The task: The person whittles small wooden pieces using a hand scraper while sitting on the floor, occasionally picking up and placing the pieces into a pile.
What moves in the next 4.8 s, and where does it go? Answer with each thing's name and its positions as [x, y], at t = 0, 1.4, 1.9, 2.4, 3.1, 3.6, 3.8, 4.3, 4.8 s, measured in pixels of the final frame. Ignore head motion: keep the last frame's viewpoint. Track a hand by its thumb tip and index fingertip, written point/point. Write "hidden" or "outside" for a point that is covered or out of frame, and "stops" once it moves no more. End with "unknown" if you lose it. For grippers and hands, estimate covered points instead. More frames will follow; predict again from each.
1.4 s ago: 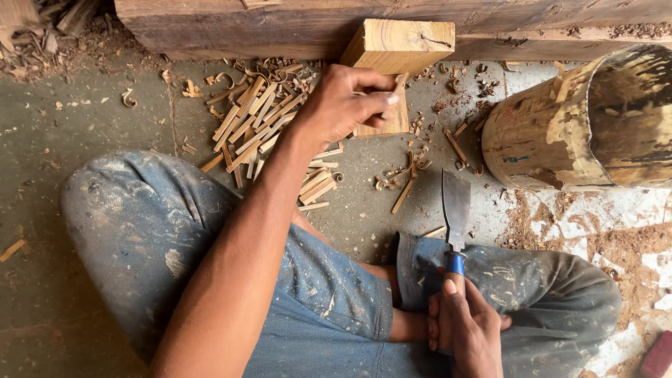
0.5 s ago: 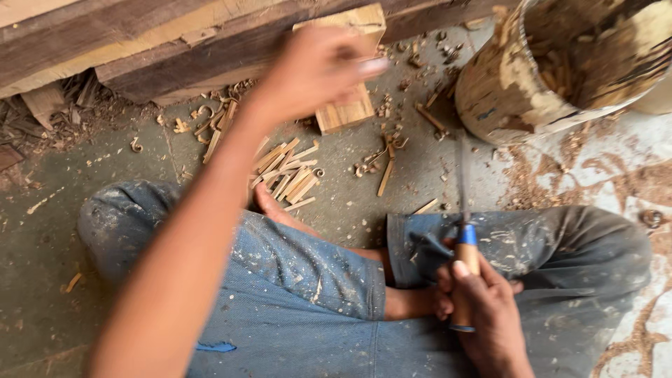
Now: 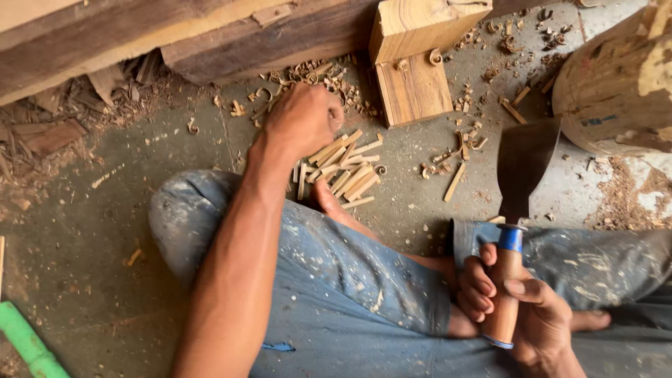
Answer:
scraper with wooden handle and blue collar: [512, 228] [521, 224] [520, 224] [522, 223] [536, 229] [548, 241] [542, 240] [531, 231] [517, 223]
small wooden stick: hidden [369, 153] [375, 154] [389, 162] hidden hidden hidden hidden hidden
left hand: [322, 123]/[337, 128] [357, 152]/[379, 140] [372, 155]/[384, 141] [398, 147]/[400, 144] outside/[574, 328] outside/[488, 333] outside/[478, 332] [417, 348]/[418, 302] [351, 165]/[352, 168]
right hand: [517, 286]/[490, 259] [521, 270]/[500, 250] [519, 269]/[498, 249] [512, 266]/[491, 244] [518, 269]/[502, 252] [522, 279]/[509, 257] [516, 281]/[502, 258] [510, 272]/[496, 252] [504, 265]/[486, 245]

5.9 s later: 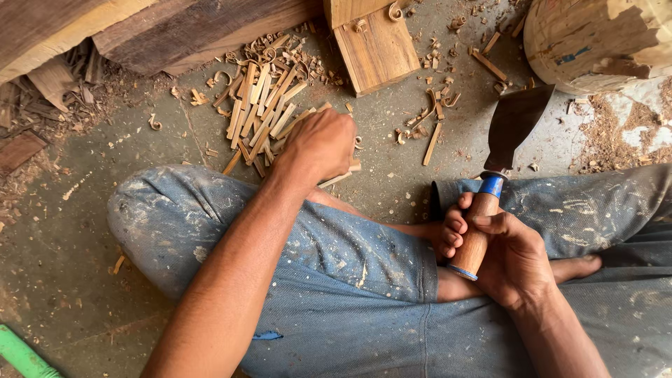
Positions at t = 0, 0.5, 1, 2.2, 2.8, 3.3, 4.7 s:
small wooden stick: hidden hidden hidden [383, 137] [384, 114] [373, 41] [411, 39]
left hand: [330, 152]/[333, 158] [331, 149]/[335, 157] [321, 144]/[328, 156] [378, 128]/[379, 121] [377, 111]/[385, 87] [363, 47]/[367, 42] [400, 42]/[402, 45]
right hand: [484, 224]/[465, 204] [483, 224]/[466, 206] [485, 224]/[467, 205] [480, 223]/[465, 206] [480, 221]/[464, 204] [474, 220]/[459, 204] [470, 220]/[456, 203]

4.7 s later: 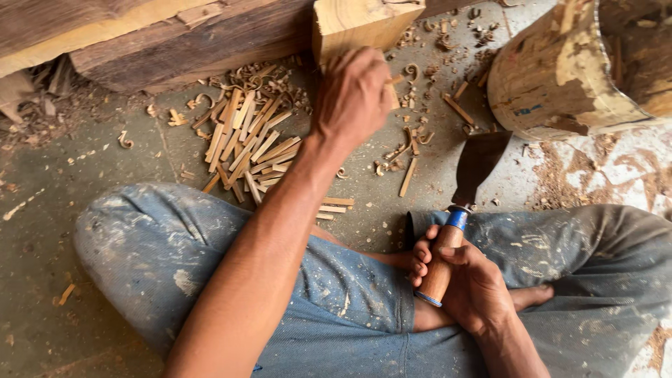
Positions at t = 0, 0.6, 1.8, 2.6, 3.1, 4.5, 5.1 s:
scraper with wooden handle and blue collar: [459, 210] [453, 210] [363, 194] [358, 172] [418, 216] [510, 210] [420, 210]
small wooden stick: [393, 81] [336, 93] [335, 84] hidden hidden hidden hidden
left hand: [381, 81]/[383, 84] [334, 85]/[332, 87] [328, 141]/[312, 159] [331, 137]/[321, 133] [339, 94]/[325, 98] outside [232, 100]/[240, 97]
right hand: [446, 252]/[431, 234] [434, 249]/[425, 235] [371, 226]/[375, 198] [361, 198]/[361, 183] [429, 253]/[420, 226] [524, 246]/[504, 225] [422, 249]/[410, 238]

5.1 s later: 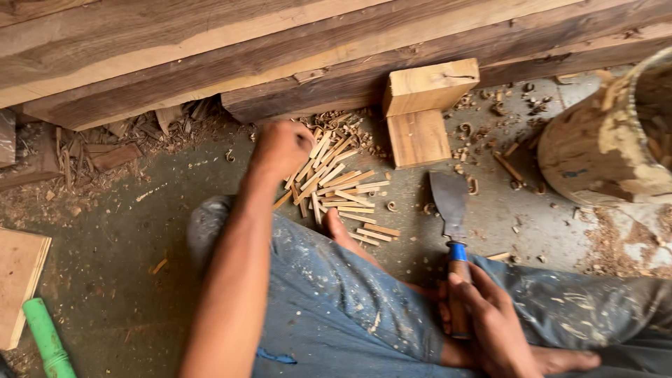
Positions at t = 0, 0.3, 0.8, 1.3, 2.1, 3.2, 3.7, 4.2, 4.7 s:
scraper with wooden handle and blue collar: [457, 244] [459, 245] [465, 240] [462, 242] [460, 243] [502, 259] [495, 254] [497, 249] [487, 247]
small wooden stick: hidden hidden [353, 163] [354, 156] [363, 163] [367, 155] [388, 137] [408, 149] [411, 146]
left hand: [309, 136]/[316, 134] [330, 156]/[330, 152] [345, 174]/[340, 162] [353, 150]/[357, 138] [362, 169]/[370, 152] [369, 154]/[373, 133] [377, 147]/[372, 145] [390, 150]/[397, 152] [403, 124]/[407, 116]
right hand: [455, 279]/[446, 270] [458, 281]/[449, 271] [465, 275]/[454, 271] [461, 276]/[451, 269] [460, 278]/[450, 270] [513, 328]/[481, 272] [509, 316]/[477, 267] [506, 307]/[482, 263] [496, 303]/[469, 263]

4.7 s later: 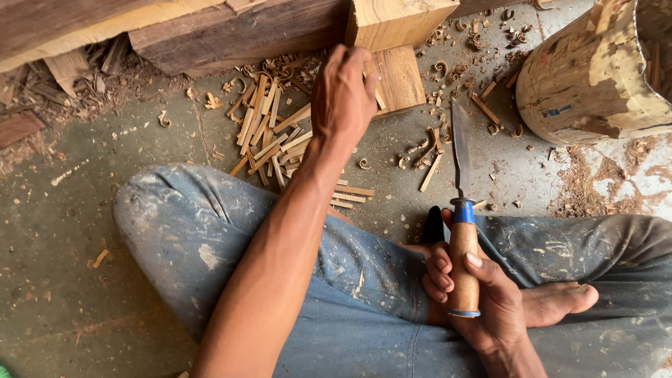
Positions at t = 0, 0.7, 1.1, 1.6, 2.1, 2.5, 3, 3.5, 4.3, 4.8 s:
scraper with wooden handle and blue collar: [462, 202] [421, 187] [395, 186] [393, 176] [388, 149] [396, 186] [396, 172] [385, 149] [399, 167] [414, 149]
small wooden stick: [376, 92] [370, 76] [370, 71] stops
left hand: [366, 65]/[371, 55] [362, 67]/[357, 69] [357, 111]/[334, 136] [363, 127]/[353, 148] [360, 93]/[353, 118] [371, 127]/[357, 145] [367, 118]/[352, 132] [353, 101]/[344, 121] [370, 106]/[361, 130] [365, 103]/[361, 124]
right hand: [473, 260]/[442, 219] [424, 220]/[413, 209] [400, 205]/[394, 223] [396, 188]/[390, 217] [394, 165]/[390, 197] [404, 203]/[397, 234] [400, 183]/[400, 221] [393, 163]/[391, 198] [406, 175]/[406, 215] [424, 166]/[419, 204]

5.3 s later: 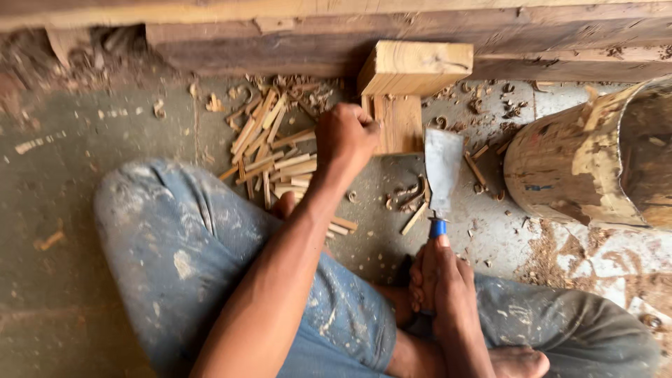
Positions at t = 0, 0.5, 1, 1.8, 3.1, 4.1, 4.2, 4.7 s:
scraper with wooden handle and blue collar: [438, 219] [397, 222] [396, 211] [394, 207] [387, 174] [444, 230] [440, 228] [438, 229]
left hand: [380, 121]/[374, 129] [375, 156]/[355, 175] [371, 156]/[361, 171] [374, 150]/[358, 170] [370, 119]/[361, 142] [373, 123]/[368, 123] [376, 124]/[371, 123] [455, 167]/[445, 136]
right hand: [444, 237]/[420, 256] [408, 238]/[393, 272] [401, 219]/[395, 257] [402, 217]/[396, 257] [392, 195]/[388, 229] [450, 248]/[424, 261] stops

